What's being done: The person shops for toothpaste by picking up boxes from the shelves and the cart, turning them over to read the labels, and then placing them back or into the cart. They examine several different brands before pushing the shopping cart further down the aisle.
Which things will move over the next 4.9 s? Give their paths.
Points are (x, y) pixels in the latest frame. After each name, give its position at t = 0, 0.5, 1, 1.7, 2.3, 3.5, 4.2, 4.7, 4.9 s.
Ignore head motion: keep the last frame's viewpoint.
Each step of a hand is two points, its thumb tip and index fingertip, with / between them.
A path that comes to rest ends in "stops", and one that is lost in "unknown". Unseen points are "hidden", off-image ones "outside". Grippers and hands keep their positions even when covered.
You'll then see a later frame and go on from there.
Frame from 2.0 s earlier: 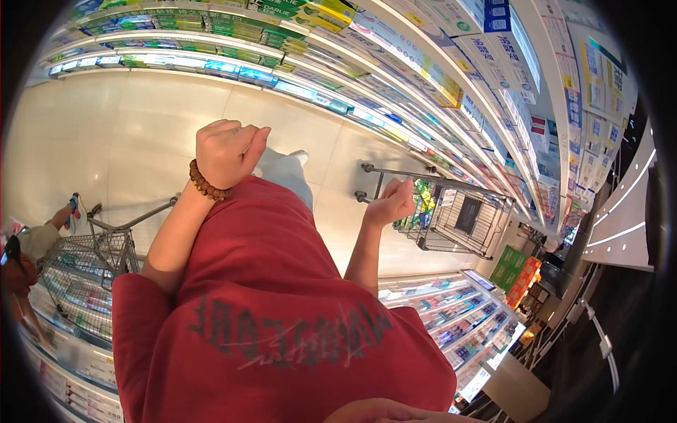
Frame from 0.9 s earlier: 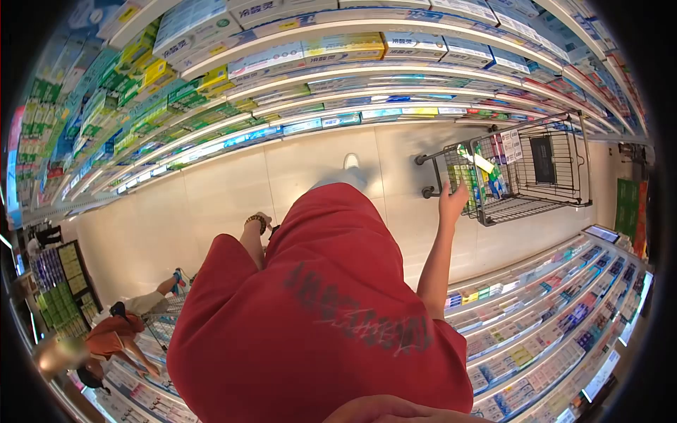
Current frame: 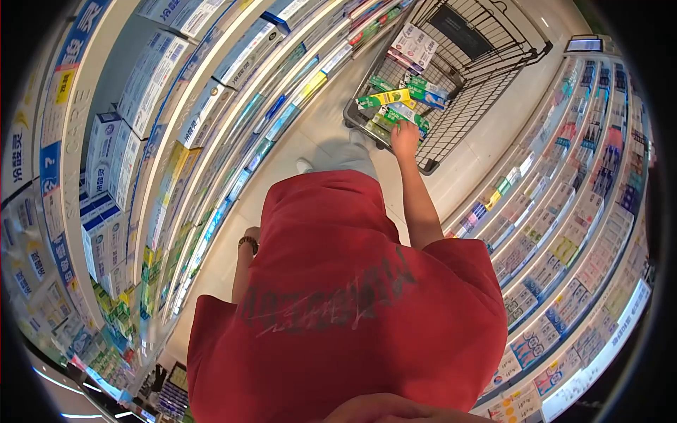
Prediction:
white and purple toothpaste box: (425, 54) (425, 54) (425, 54) (425, 54) (425, 54) (427, 54) (283, 191) (262, 316) (254, 327)
left hand: (264, 228)/(263, 230) (270, 219)/(273, 218) (298, 246)/(300, 254) (273, 113)/(230, 97) (464, 139)/(479, 128) (305, 252)/(301, 254) (272, 256)/(273, 249) (240, 314)/(238, 298) (230, 327)/(233, 314)
right hand: (396, 126)/(399, 124) (409, 112)/(415, 109) (389, 99)/(395, 85) (398, 99)/(413, 88) (412, 116)/(426, 108) (427, 59)/(427, 65) (312, 197)/(312, 171) (278, 290)/(266, 264) (284, 294)/(264, 275)

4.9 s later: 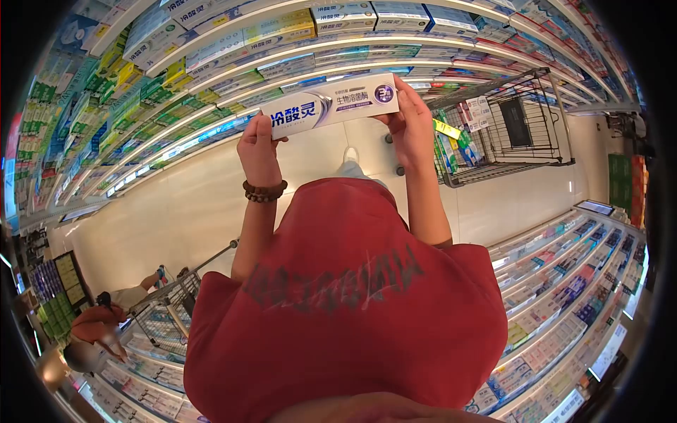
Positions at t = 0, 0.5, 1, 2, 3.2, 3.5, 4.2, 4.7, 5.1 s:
white and purple toothpaste box: (329, 105) (356, 57) (369, 7) outside outside outside hidden hidden hidden
left hand: (259, 118)/(272, 113) (276, 71)/(286, 69) (296, 28)/(298, 32) outside outside outside outside stops
right hand: (401, 92)/(388, 76) (416, 58)/(401, 45) (416, 17)/(403, 12) outside outside outside stops

